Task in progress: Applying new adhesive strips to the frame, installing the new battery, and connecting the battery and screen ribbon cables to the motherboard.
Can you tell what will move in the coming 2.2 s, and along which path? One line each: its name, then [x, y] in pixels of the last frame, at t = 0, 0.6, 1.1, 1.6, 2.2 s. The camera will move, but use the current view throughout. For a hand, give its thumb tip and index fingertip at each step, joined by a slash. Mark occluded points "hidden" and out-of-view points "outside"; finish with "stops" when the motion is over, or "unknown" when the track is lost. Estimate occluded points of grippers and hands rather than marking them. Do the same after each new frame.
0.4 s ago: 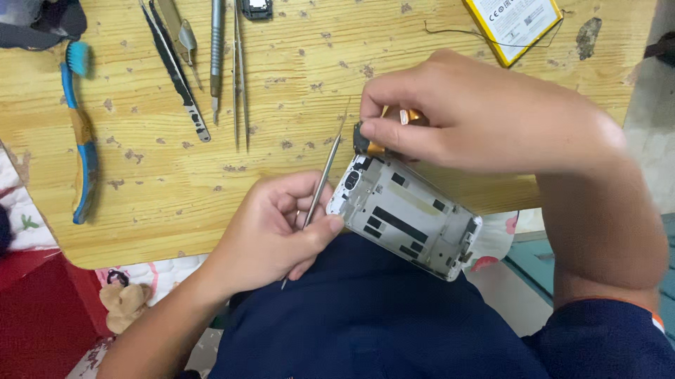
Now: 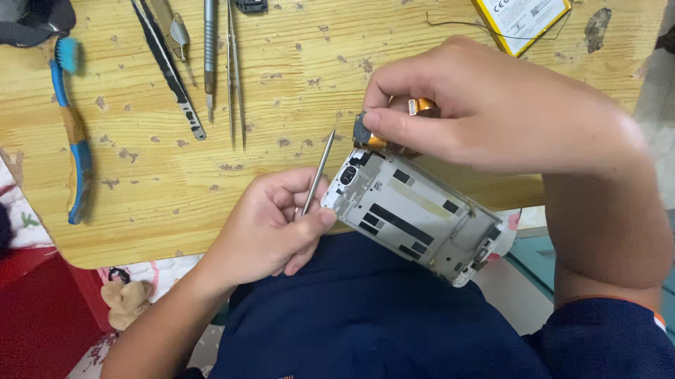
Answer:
white phone frame: [412, 216] [406, 149] [406, 133] stops
thin metal pry tool: [309, 200] [316, 173] [307, 167] [303, 147] hidden
orange ribbon cable with black module: [376, 136] [363, 87] [363, 72] [359, 71] [377, 65]
left hand: [338, 211]/[329, 217] [344, 170]/[331, 186] [335, 161]/[332, 172] [330, 150]/[325, 179] [234, 106]/[202, 79]
right hand: [368, 124]/[379, 149] [362, 65]/[373, 93] [366, 53]/[370, 81] [364, 49]/[368, 83] [382, 30]/[386, 73]

